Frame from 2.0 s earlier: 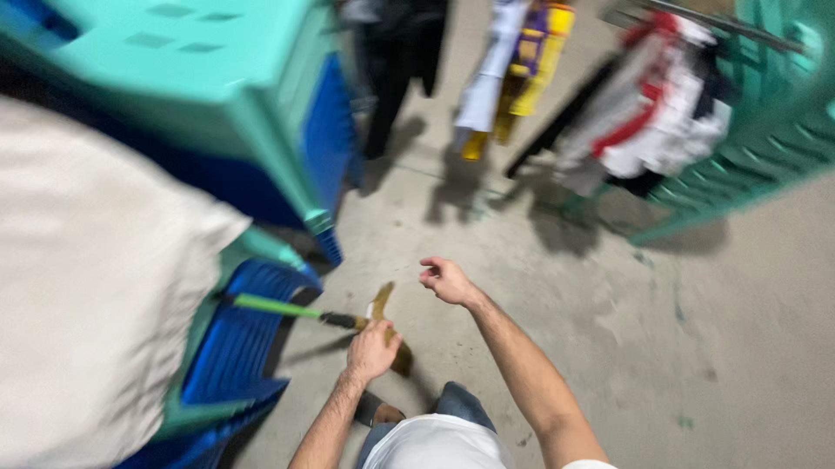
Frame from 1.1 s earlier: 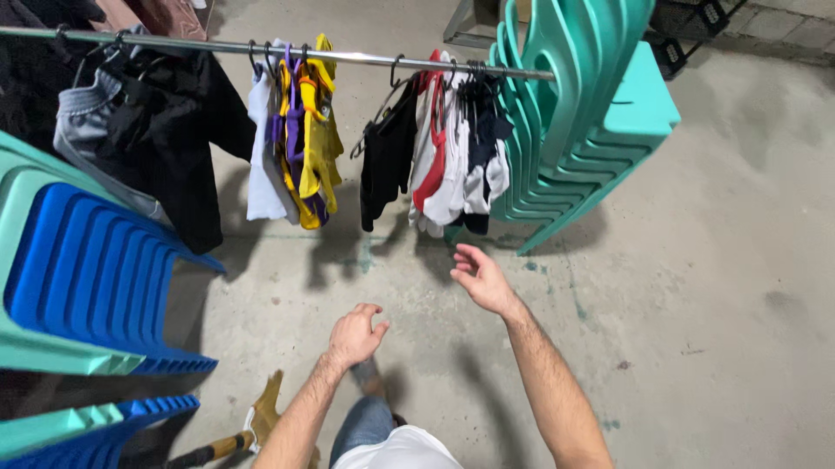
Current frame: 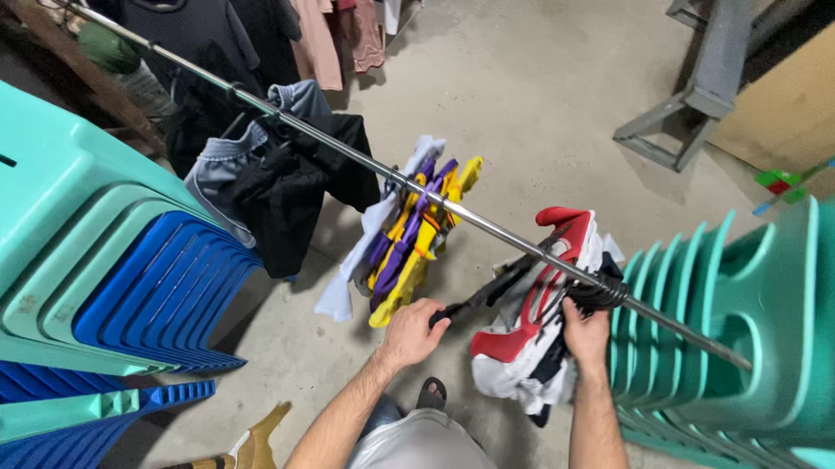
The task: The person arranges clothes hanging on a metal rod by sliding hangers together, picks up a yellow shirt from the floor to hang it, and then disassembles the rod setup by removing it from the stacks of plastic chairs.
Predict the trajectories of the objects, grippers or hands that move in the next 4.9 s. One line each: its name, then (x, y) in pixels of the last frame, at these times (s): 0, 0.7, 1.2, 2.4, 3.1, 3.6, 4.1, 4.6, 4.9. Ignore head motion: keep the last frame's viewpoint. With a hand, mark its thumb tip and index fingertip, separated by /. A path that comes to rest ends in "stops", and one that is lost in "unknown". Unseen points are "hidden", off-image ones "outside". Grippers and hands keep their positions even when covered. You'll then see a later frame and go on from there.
yellow polo shirt: (428, 241) (427, 192) (395, 158) (416, 178) stops
purple jersey with yellow trim: (391, 248) (405, 189) (379, 145) (379, 117) stops
red and beige shirt: (535, 293) (463, 170) (415, 156) (464, 130) (451, 189) stops
bunch of white and navy clothes: (561, 339) (443, 227) (420, 191) (479, 108) (430, 109) (437, 98) (432, 98) (445, 133) (452, 141)
pale lavender shirt: (369, 241) (377, 199) (352, 154) (356, 73) stops
black shorts: (300, 189) (300, 189) (300, 189) (372, 68) (317, 42) (317, 42) (317, 42) (358, 92) (336, 138)
grey-blue shorts: (228, 169) (228, 169) (228, 169) (386, 19) (299, 46) (299, 46) (325, 64) (254, 42) (269, 87)
dark black garment: (202, 117) (202, 117) (202, 117) (202, 117) (253, 56) (250, 79) (233, 56) stops
left hand: (445, 323)/(440, 310) (414, 242)/(398, 223) (383, 203)/(368, 185) (359, 32)/(336, 24) (230, 30)/(222, 38) (221, 73)/(214, 69) (323, 119)/(302, 105) (351, 136)/(330, 119) (317, 136)/(305, 132)
right hand: (567, 300)/(585, 287) (439, 222)/(455, 207) (420, 197)/(427, 180) (451, 167)/(497, 158) (419, 180)/(458, 167) (428, 185)/(462, 166) (431, 183)/(458, 167) (442, 199)/(459, 192) (449, 203)/(461, 201)

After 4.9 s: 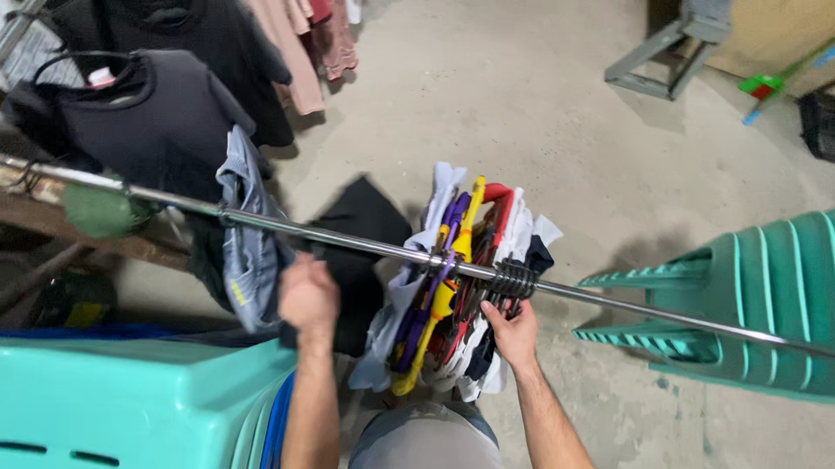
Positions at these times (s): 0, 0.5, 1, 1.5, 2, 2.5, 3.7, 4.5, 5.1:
yellow polo shirt: (447, 287) (447, 287) (447, 287) (447, 287) (461, 264) (306, 211) stops
purple jersey with yellow trim: (425, 293) (425, 293) (415, 277) (414, 266) (329, 124) stops
bunch of white and navy clothes: (506, 293) (500, 294) (504, 296) (503, 312) (403, 263) stops
pale lavender shirt: (404, 280) (410, 278) (310, 195) stops
black shorts: (346, 261) (251, 159) stops
left hand: (322, 260)/(306, 254) (414, 275)/(407, 280) (441, 298)/(423, 283) (395, 292)/(391, 295) (483, 348)/(469, 316) outside outside outside (725, 58)/(707, 64)
right hand: (485, 305)/(497, 299) (485, 298)/(490, 296) (488, 293)/(498, 298) (505, 308)/(503, 311) (526, 342)/(537, 326) outside outside outside (709, 76)/(684, 72)

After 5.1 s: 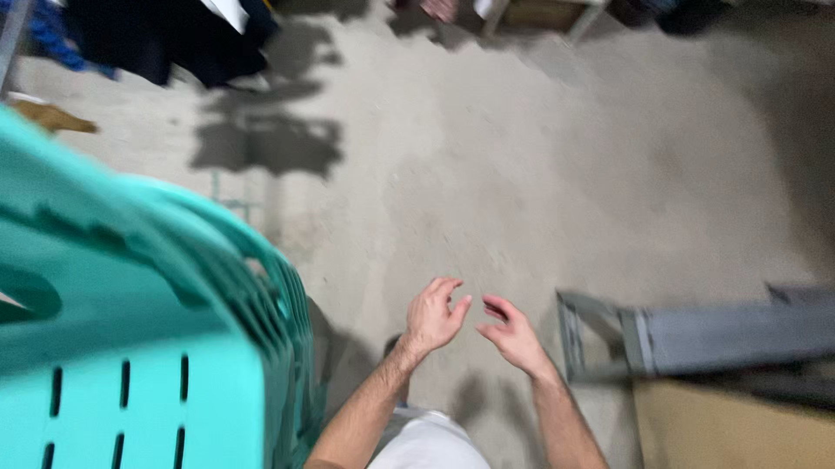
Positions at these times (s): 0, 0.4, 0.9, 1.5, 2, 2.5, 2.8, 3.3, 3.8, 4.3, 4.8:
yellow polo shirt: outside outside outside outside (233, 20) outside outside outside outside outside outside
bunch of white and navy clothes: (163, 36) (163, 36) (163, 36) (163, 36) (163, 36) (163, 36) (163, 36) (196, 39) (182, 51) (180, 63) (161, 108)
left hand: (468, 298)/(460, 281) (425, 131)/(417, 124) (349, 53)/(337, 54) outside outside outside outside (214, 2)/(171, 5) (213, 23)/(178, 28) (203, 41)/(174, 45) (173, 82)/(134, 85)
right hand: (481, 327)/(485, 299) (492, 179)/(491, 171) (405, 62)/(397, 56) outside outside outside outside outside outside outside outside

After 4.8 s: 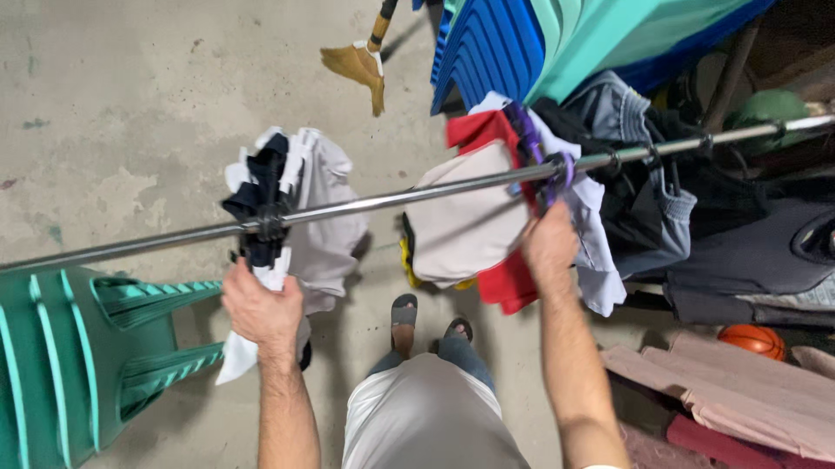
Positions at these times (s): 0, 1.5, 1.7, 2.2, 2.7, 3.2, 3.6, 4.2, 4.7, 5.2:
yellow polo shirt: (412, 263) (412, 263) (476, 201) (480, 197) outside hidden hidden hidden hidden outside
purple jersey with yellow trim: (538, 156) hidden hidden hidden (602, 224) stops
red and beige shirt: (476, 215) (606, 170) stops
bunch of white and navy clothes: (287, 241) (335, 302) stops
left hand: (287, 278)/(242, 258) (431, 314)/(427, 302) (428, 313)/(423, 303) (425, 317)/(421, 308) (451, 317)/(467, 321) (564, 372)/(579, 358) outside outside/(809, 444) outside/(738, 415) (731, 424)/(717, 394)
right hand: (533, 217)/(554, 208) (442, 279)/(448, 272) (447, 274)/(453, 269) (461, 253)/(465, 251) (572, 409)/(571, 402) outside outside (796, 434)/(792, 429) (736, 389)/(729, 377) (671, 394)/(661, 385)

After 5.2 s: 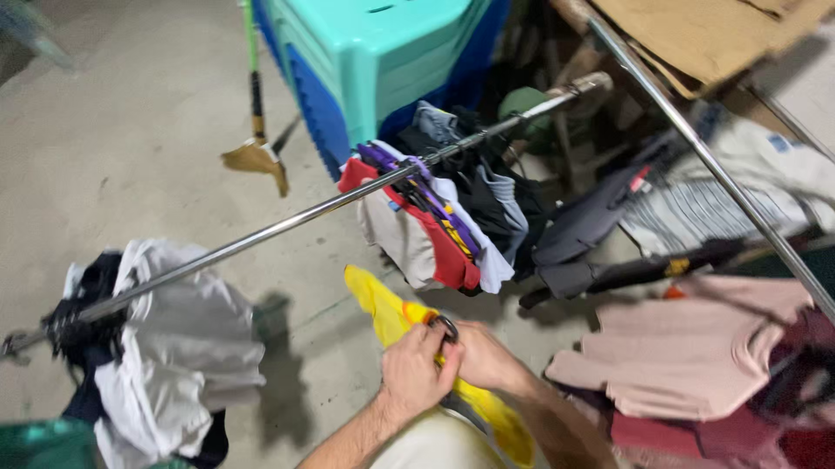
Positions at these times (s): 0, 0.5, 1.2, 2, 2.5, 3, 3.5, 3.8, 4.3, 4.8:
yellow polo shirt: (424, 352) (374, 334) (316, 258) (301, 333) (306, 328) (284, 329) (307, 381) (304, 374) (308, 347) (274, 361)
purple jersey with yellow trim: (437, 215) (437, 215) (437, 215) (437, 215) (437, 215) (437, 215) (437, 215) (437, 215) (371, 247) (380, 265)
red and beige shirt: (407, 234) (407, 234) (365, 234) (354, 281) (349, 398) (291, 377) (318, 355) (328, 334) (324, 305) (305, 316)
left hand: (460, 353)/(447, 331) (362, 291)/(357, 296) (319, 260)/(324, 260) (270, 313)/(277, 318) (362, 385)/(336, 371) (314, 373)/(309, 377) (307, 319)/(315, 322) (303, 313)/(310, 316) (303, 294)/(311, 297) (265, 311)/(271, 312)
right hand: (442, 347)/(438, 342) (360, 316)/(362, 305) (389, 239)/(404, 225) (399, 266)/(389, 260) (364, 318)/(355, 322) (318, 325)/(299, 322) (315, 352)/(313, 326) (373, 256)/(375, 242) (383, 248)/(387, 237) (411, 228)/(399, 224)

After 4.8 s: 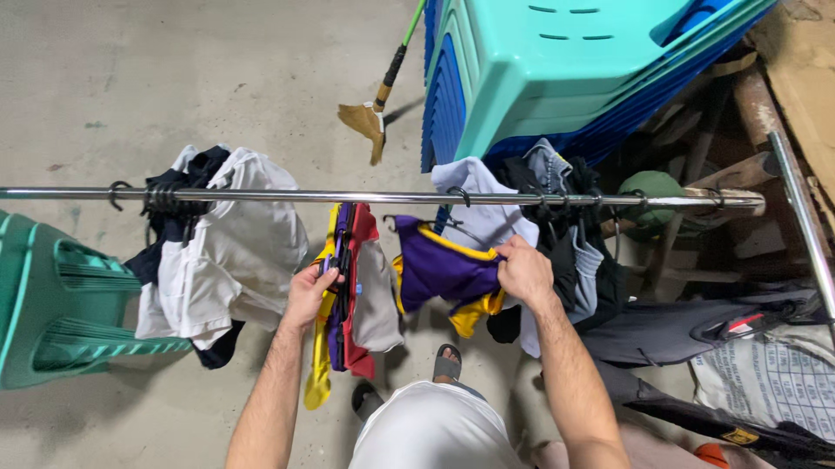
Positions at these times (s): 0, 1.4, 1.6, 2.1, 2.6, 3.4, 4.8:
yellow polo shirt: (322, 319) (271, 317) (264, 318) (275, 277) (269, 283) (362, 255) (344, 245)
purple jersey with yellow trim: (446, 271) (380, 230) (373, 238) (400, 270) (430, 291) (367, 321) (375, 281)
red and beige shirt: (368, 297) (318, 298) (316, 307) (299, 355) (311, 318) (339, 319) (349, 305)
black shorts: (555, 248) (555, 248) (555, 248) (555, 248) (555, 248) (555, 248) (492, 169)
grey-blue shorts: (581, 254) (581, 254) (581, 254) (581, 254) (581, 254) (581, 254) (512, 151)
dark black garment: (608, 267) (608, 267) (608, 267) (608, 267) (608, 267) (608, 267) (525, 174)
left hand: (334, 270)/(338, 273) (283, 276)/(284, 272) (281, 291)/(279, 288) (266, 312)/(266, 313) (257, 307)/(259, 310) (354, 292)/(345, 299) (339, 276)/(332, 269)
right hand: (502, 263)/(492, 252) (438, 209)/(428, 205) (423, 215)/(421, 217) (447, 243)/(444, 239) (505, 284)/(498, 278) (404, 278)/(402, 282) (474, 225)/(520, 214)

